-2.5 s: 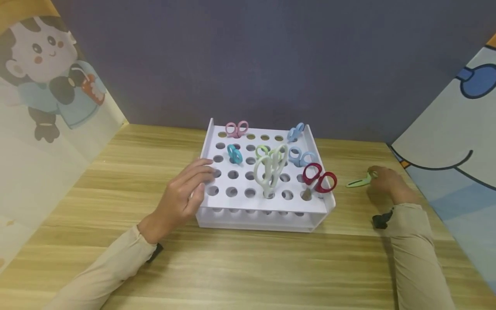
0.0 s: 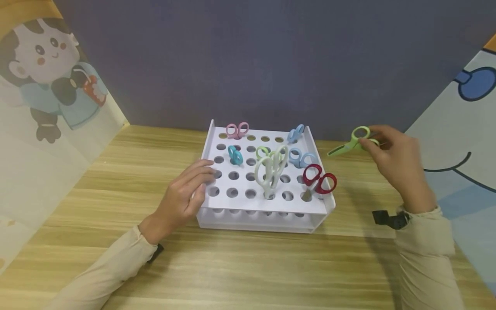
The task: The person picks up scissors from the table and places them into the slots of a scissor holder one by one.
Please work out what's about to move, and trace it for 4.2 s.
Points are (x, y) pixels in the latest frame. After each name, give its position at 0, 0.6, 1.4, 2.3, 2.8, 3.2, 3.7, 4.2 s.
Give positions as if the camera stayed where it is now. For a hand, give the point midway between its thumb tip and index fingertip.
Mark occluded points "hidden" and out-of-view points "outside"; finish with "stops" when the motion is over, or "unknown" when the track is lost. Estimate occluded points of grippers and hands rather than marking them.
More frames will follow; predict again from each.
small light green scissors: (353, 143) (347, 133) (295, 125) (212, 166) (212, 180) (221, 190) (225, 190) (227, 186)
right hand: (367, 136) (365, 119) (308, 109) (219, 165) (223, 182) (234, 188) (239, 175) (242, 182)

